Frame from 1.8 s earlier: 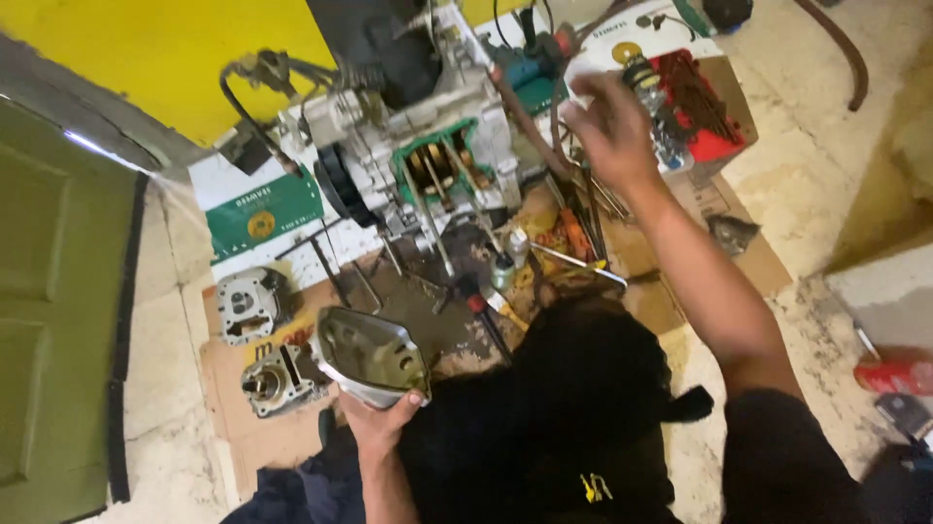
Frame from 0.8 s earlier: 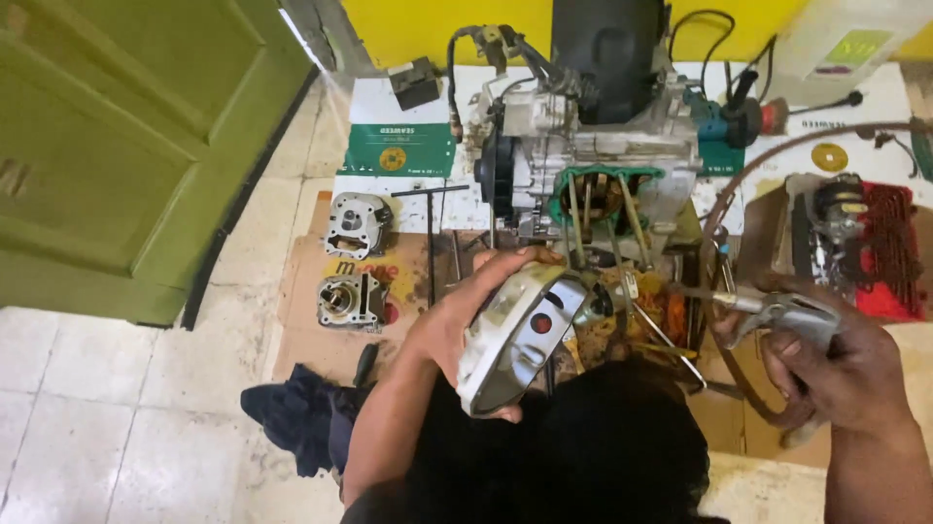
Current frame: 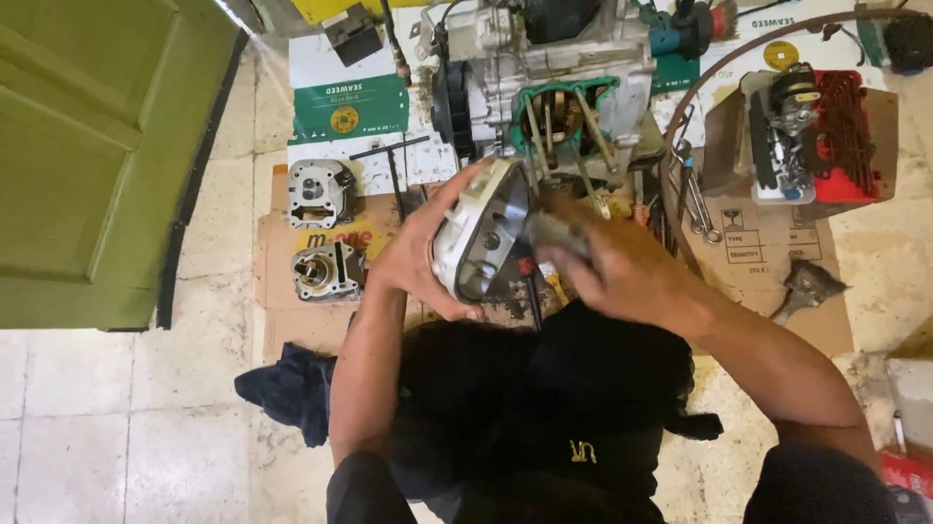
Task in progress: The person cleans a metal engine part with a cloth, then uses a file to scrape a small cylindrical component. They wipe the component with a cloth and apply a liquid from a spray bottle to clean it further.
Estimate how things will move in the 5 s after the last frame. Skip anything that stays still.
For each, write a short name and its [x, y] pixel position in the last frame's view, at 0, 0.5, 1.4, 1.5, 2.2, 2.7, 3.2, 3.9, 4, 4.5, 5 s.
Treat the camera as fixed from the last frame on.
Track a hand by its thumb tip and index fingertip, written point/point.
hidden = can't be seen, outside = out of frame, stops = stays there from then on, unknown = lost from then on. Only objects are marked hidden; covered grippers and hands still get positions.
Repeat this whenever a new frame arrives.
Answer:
silver engine valve cover: [483, 233] [443, 199] [384, 188] [387, 176] [355, 162] [370, 247] [402, 213] [390, 198] [397, 208] [412, 232] [436, 236]
metal air blow gun with hose: [554, 233] [512, 190] [483, 219] [484, 206] [478, 210] [520, 214] [518, 220] [494, 193] [487, 170] [470, 194] [468, 185]
left hand: [477, 312]/[473, 168] [437, 270]/[451, 167] [371, 177]/[388, 169] [356, 175]/[389, 164] [323, 174]/[350, 157] [366, 314]/[375, 176] [383, 276]/[397, 174] [354, 226]/[416, 219] [365, 237]/[419, 233] [369, 257]/[439, 263] [406, 278]/[440, 220]
right hand: [547, 270]/[526, 221] [520, 205]/[511, 136] [487, 242]/[470, 191] [484, 239]/[467, 190] [481, 230]/[474, 182] [518, 236]/[500, 190] [525, 255]/[500, 204] [495, 217]/[483, 168] [477, 207]/[470, 162] [472, 229]/[470, 191] [487, 226]/[491, 177]

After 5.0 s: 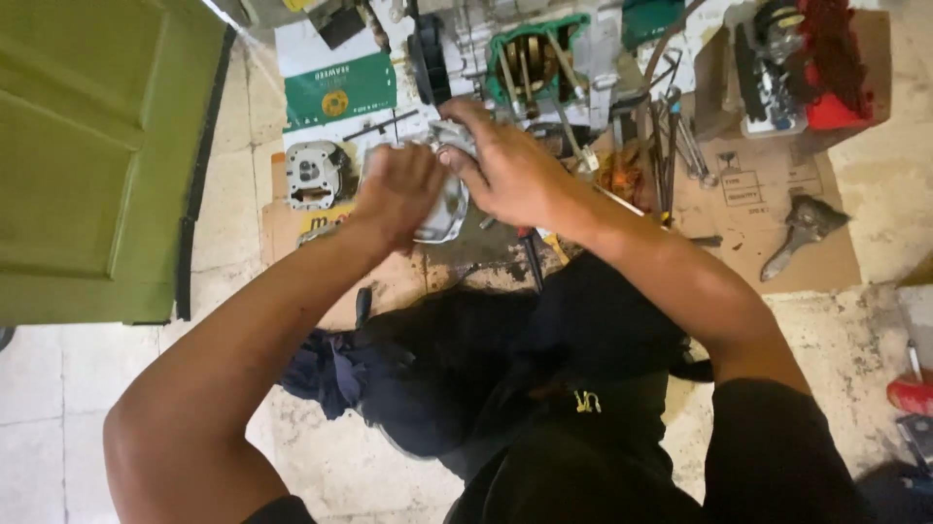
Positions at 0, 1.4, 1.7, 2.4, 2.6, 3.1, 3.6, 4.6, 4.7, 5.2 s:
silver engine valve cover: [430, 196] [344, 227] [362, 228] [552, 255] [656, 238] [859, 176] [782, 192] [765, 195] stops
metal air blow gun with hose: [453, 137] outside outside hidden hidden hidden outside stops
left hand: [405, 240]/[433, 180] [330, 221]/[334, 189] [354, 228]/[355, 190] [565, 254]/[526, 237] [595, 267]/[558, 226] [476, 259]/[459, 235] [429, 262]/[420, 250] [387, 343]/[375, 326] [374, 350]/[370, 338] [341, 386]/[318, 375]
right hand: [471, 168]/[471, 120] outside outside [561, 295]/[600, 243] [642, 276]/[701, 233] [857, 196]/[848, 208] [804, 195]/[792, 215] [699, 306]/[708, 292] [708, 314]/[713, 301] [796, 372]/[788, 363]

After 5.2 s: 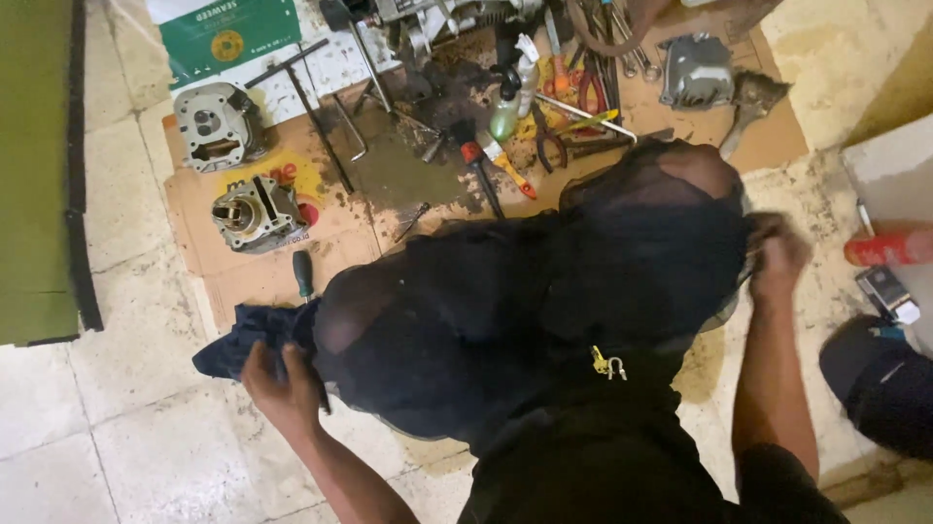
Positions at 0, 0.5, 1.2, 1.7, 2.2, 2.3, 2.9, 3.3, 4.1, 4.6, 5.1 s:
left hand: [289, 349]/[261, 344] [355, 296]/[348, 284] [448, 245]/[442, 224] [472, 299]/[466, 261] [494, 331]/[486, 294] [493, 328]/[487, 292] [446, 239]/[443, 213] [378, 182]/[369, 170] [404, 175]/[396, 168] [404, 184]/[400, 177] [402, 175]/[396, 171]
right hand: [758, 236]/[748, 230] [503, 208]/[505, 194] [483, 269]/[469, 266] [462, 273]/[456, 277] [476, 293]/[463, 289] [470, 290]/[458, 286] [501, 243]/[496, 240] outside outside outside outside

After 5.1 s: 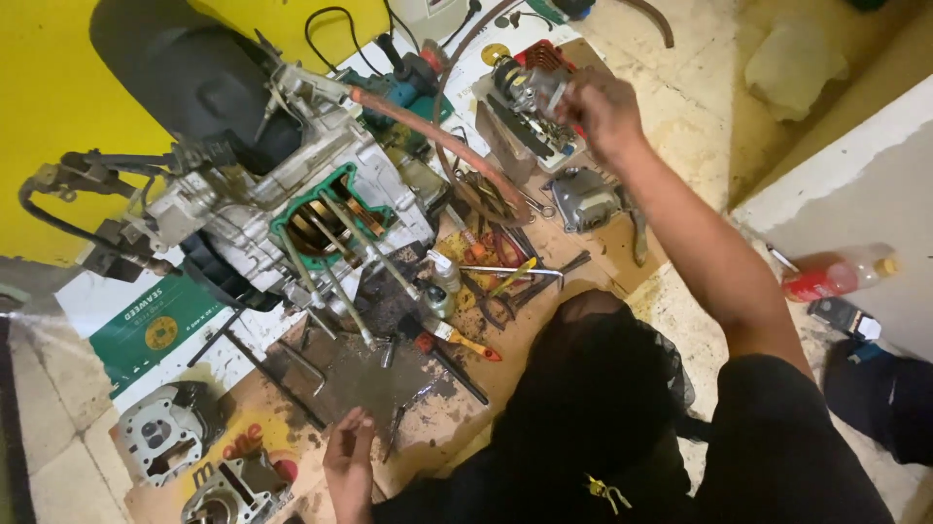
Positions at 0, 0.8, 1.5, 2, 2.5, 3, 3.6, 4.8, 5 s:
small cylindrical metal chain tensioner: [547, 93] [313, 370] [264, 389] [311, 394] [292, 383] [277, 393] [279, 392] [283, 383] [290, 376]
spray bottle of green liquid: [436, 298] [436, 298] [436, 298] [436, 309] [414, 400] [389, 409] [394, 403] [433, 369] [441, 323]
left hand: [368, 421]/[361, 411] [345, 396]/[283, 363] [252, 392]/[242, 363] [281, 417]/[284, 376] [281, 412]/[259, 380] [280, 413]/[246, 392] [274, 416]/[253, 389] [267, 404]/[267, 373] [289, 392]/[278, 376]
right hand: [574, 96]/[568, 108] [334, 386]/[331, 382] [496, 306]/[490, 298] [427, 309]/[430, 290] [369, 386]/[361, 358] [278, 409]/[247, 392] [272, 412]/[241, 399] [389, 384]/[361, 364] [422, 346]/[399, 325]

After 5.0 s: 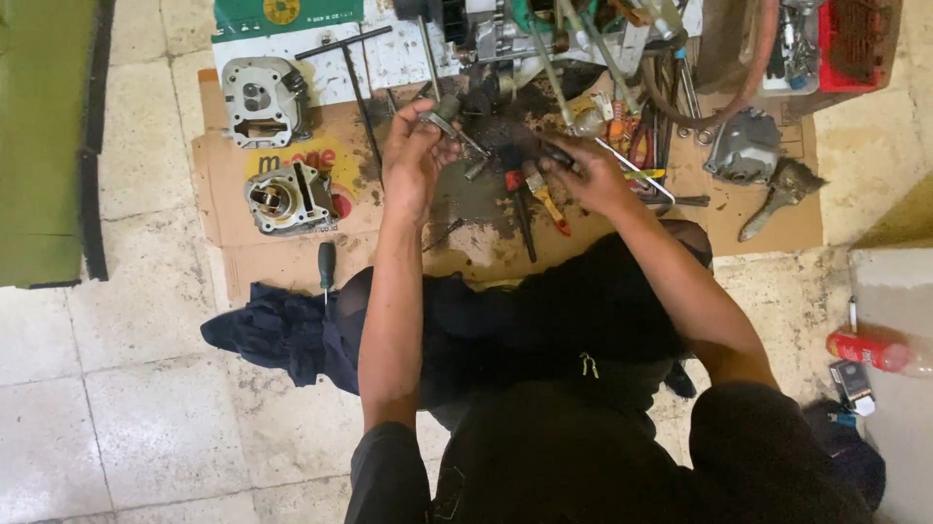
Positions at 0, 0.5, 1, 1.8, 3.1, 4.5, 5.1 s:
small cylindrical metal chain tensioner: [443, 114] [454, 120] [454, 111] [449, 112] [405, 120] stops
spray bottle of green liquid: [561, 166] [562, 142] stops
wire brush with orange handle: hidden hidden hidden [632, 105] [469, 153] [458, 141] [469, 123]
left hand: [434, 128]/[431, 106] [448, 132]/[442, 109] [453, 128]/[443, 100] [449, 134]/[437, 103] [407, 139]/[394, 106] [407, 145]/[384, 111] [409, 143]/[389, 115]
right hand: [546, 171]/[541, 138] [565, 153]/[584, 121] [614, 148]/[625, 151] [607, 136]/[634, 126] [494, 175]/[491, 187] [482, 166]/[484, 178] [490, 162]/[491, 171]

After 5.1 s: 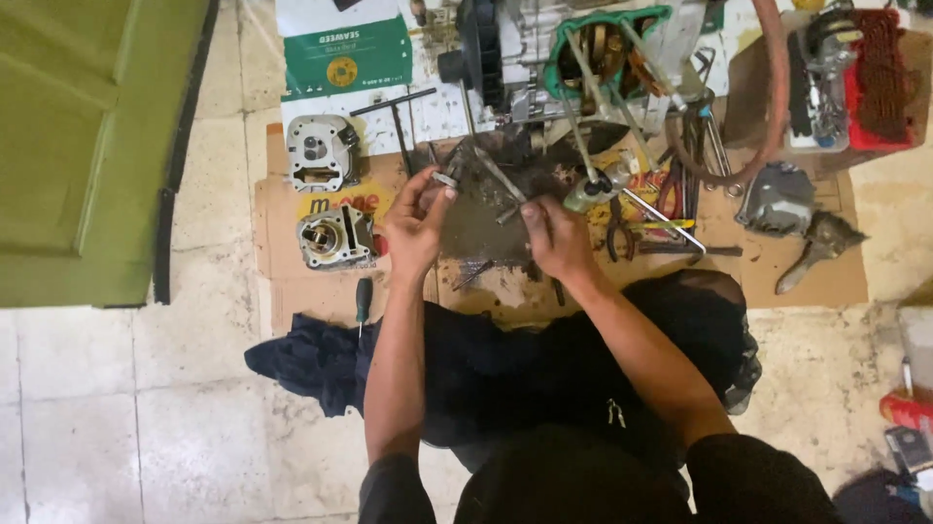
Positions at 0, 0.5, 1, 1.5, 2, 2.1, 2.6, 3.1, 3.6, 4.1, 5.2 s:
small cylindrical metal chain tensioner: [449, 173] [450, 174] [450, 171] [445, 173] [439, 193] [438, 204] [467, 210] [468, 207] [468, 207] [446, 205] [445, 184]
wire brush with orange handle: [503, 179] [490, 168] [481, 182] [494, 200] [500, 193] [499, 192] [490, 163] [492, 155] [495, 149] [475, 183] [491, 193]
left hand: [448, 195]/[432, 171] [451, 190]/[436, 166] [446, 184]/[439, 156] [440, 186]/[429, 160] [426, 186]/[434, 172] [418, 181]/[440, 166] [449, 179]/[471, 181] [496, 251]/[462, 181] [494, 244]/[460, 194] [444, 220]/[443, 179] [414, 167]/[430, 159]
right hand: [521, 214]/[521, 222] [515, 204]/[508, 220] [510, 213]/[505, 224] [517, 224]/[519, 231] [526, 233]/[527, 252] [526, 225]/[523, 245] [477, 225]/[495, 240] [475, 217]/[494, 235] [477, 210]/[494, 233] [509, 221]/[500, 239] [515, 222]/[514, 234]

